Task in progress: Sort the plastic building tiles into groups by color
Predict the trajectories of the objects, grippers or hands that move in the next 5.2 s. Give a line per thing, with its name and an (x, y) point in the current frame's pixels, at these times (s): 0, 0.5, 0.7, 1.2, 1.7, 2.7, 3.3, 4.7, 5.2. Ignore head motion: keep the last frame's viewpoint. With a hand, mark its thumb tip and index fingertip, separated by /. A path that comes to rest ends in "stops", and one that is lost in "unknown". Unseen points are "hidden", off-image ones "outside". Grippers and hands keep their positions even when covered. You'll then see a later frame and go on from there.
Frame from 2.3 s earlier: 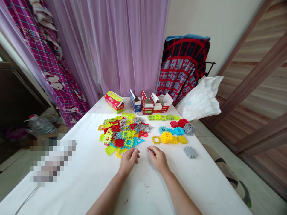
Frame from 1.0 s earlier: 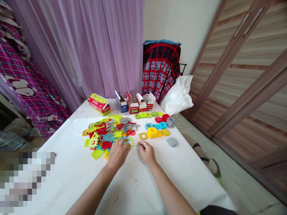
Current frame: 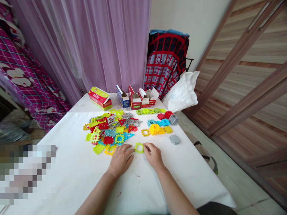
lime green square frame tile: (139, 148) (139, 146) (139, 146) (140, 147) (144, 145) (178, 129) stops
lime green square frame tile: (119, 139) (119, 139) (119, 139) (119, 139) (119, 139) (119, 139) (119, 139) (119, 139) (129, 144)
left hand: (132, 155)/(135, 151) (132, 156)/(137, 149) (132, 156)/(137, 150) (130, 155)/(137, 153) (130, 155)/(135, 152) (131, 153)/(134, 149) (132, 153)/(134, 149) (119, 146)/(121, 142) (128, 149)/(129, 148)
right hand: (146, 147)/(143, 146) (145, 150)/(143, 145) (146, 150)/(143, 145) (141, 153)/(142, 146) (146, 150)/(149, 142) (178, 132)/(182, 128) (176, 133)/(178, 128) (145, 146)/(142, 146) (143, 148)/(141, 147)

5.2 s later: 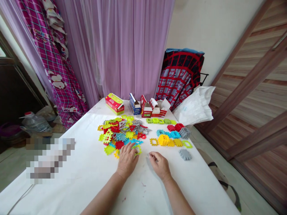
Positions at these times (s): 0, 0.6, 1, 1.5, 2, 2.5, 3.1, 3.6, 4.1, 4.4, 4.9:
lime green square frame tile: (187, 144) (187, 144) (187, 144) (187, 144) (187, 144) (187, 144) (187, 144) (187, 143) (187, 143) (185, 141) (144, 158)
lime green square frame tile: (137, 150) (141, 155) (142, 158) (145, 156) (144, 157) (185, 146) (186, 142) (186, 143) (187, 143) (184, 141) (144, 157)
left hand: (137, 155)/(137, 154) (140, 160)/(138, 153) (141, 161)/(139, 157) (139, 161)/(140, 159) (140, 160)/(141, 158) (140, 160)/(142, 155) (140, 160)/(141, 154) (140, 160)/(142, 155) (140, 160)/(142, 155) (141, 159)/(143, 155) (139, 156)/(141, 153)
right hand: (151, 157)/(149, 155) (150, 161)/(147, 156) (149, 162)/(146, 156) (149, 164)/(145, 153) (147, 162)/(142, 152) (184, 152)/(180, 140) (191, 146)/(185, 137) (191, 147)/(187, 145) (192, 147)/(188, 146) (190, 147)/(186, 145) (149, 162)/(146, 162)

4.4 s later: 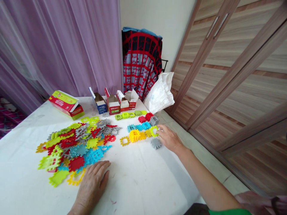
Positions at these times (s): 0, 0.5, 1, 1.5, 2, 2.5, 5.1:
lime green square frame tile: (154, 132) (113, 167) (113, 167) (110, 168) (114, 165) (115, 166) hidden
lime green square frame tile: (154, 131) (113, 166) (119, 157) (110, 167) (115, 164) (115, 165) hidden
left hand: (109, 171)/(111, 164) (106, 168)/(109, 162) (108, 167)/(111, 163) (105, 165)/(110, 162) (102, 163)/(106, 160) (97, 161)/(101, 159) (104, 163)/(106, 160)
right hand: (159, 136)/(155, 135) (119, 170)/(117, 170) (120, 165)/(119, 163) (117, 168)/(112, 160) (120, 168)/(115, 158) (119, 171)/(115, 161) (128, 143)/(124, 145)

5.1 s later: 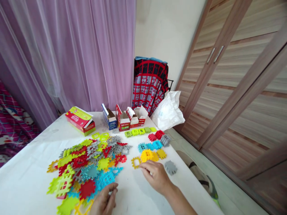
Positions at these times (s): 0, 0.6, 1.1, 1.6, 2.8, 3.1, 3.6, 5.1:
left hand: (117, 190)/(118, 185) (115, 194)/(116, 190) (116, 195)/(118, 194) (108, 196)/(113, 195) (112, 202)/(113, 205) (115, 203)/(116, 206) (106, 204)/(113, 209) (113, 201)/(113, 209)
right hand: (143, 166)/(139, 168) (130, 191)/(124, 193) (133, 190)/(127, 191) (135, 190)/(130, 188) (136, 193)/(130, 194) (137, 190)/(131, 190) (137, 192)/(133, 190) (112, 186)/(113, 178)

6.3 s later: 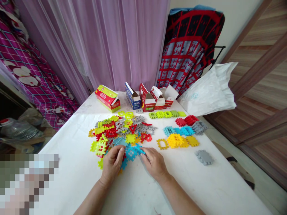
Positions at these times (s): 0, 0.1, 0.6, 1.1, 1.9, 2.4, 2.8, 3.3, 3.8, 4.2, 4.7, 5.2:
blue square tile: (138, 150) (142, 149) (138, 153) (135, 158) (188, 133) (178, 123) (190, 126) (187, 129) stops
left hand: (123, 149)/(125, 148) (126, 150)/(127, 148) (133, 157)/(134, 151) (132, 155)/(130, 154) (130, 156)/(131, 151) (131, 156)/(131, 152) (132, 158)/(133, 153) (132, 158)/(133, 153) (125, 151)/(126, 148) (110, 147)/(112, 144) (128, 166)/(132, 161) (122, 159)/(126, 157)
right hand: (143, 153)/(139, 147) (145, 152)/(143, 145) (142, 157)/(139, 149) (139, 167)/(136, 151) (190, 141)/(187, 130) (181, 128)/(178, 121) (195, 130)/(189, 124) (194, 132)/(186, 125) (175, 134)/(170, 133) (148, 156)/(143, 152) (146, 156)/(143, 149) (149, 154)/(147, 152)

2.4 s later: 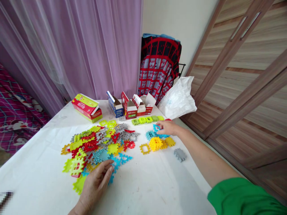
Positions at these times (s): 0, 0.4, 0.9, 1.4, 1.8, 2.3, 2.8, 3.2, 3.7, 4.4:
blue square tile: (157, 128) (167, 130) (165, 132) stops
left hand: (112, 169)/(113, 164) (113, 171)/(115, 165) (114, 171)/(115, 165) (105, 165)/(107, 161) (88, 163)/(91, 159) (110, 181)/(114, 174) (103, 175)/(108, 171) (104, 174)/(107, 168) (99, 167)/(101, 166) (107, 171)/(108, 164)
right hand: (159, 132)/(157, 126) (171, 133)/(167, 128) (171, 135)/(165, 129) (154, 139)/(150, 138) (130, 165)/(126, 162) (129, 166)/(126, 159) (133, 162)/(130, 161) (124, 168)/(122, 161) (114, 171)/(114, 160) (113, 175)/(117, 160)

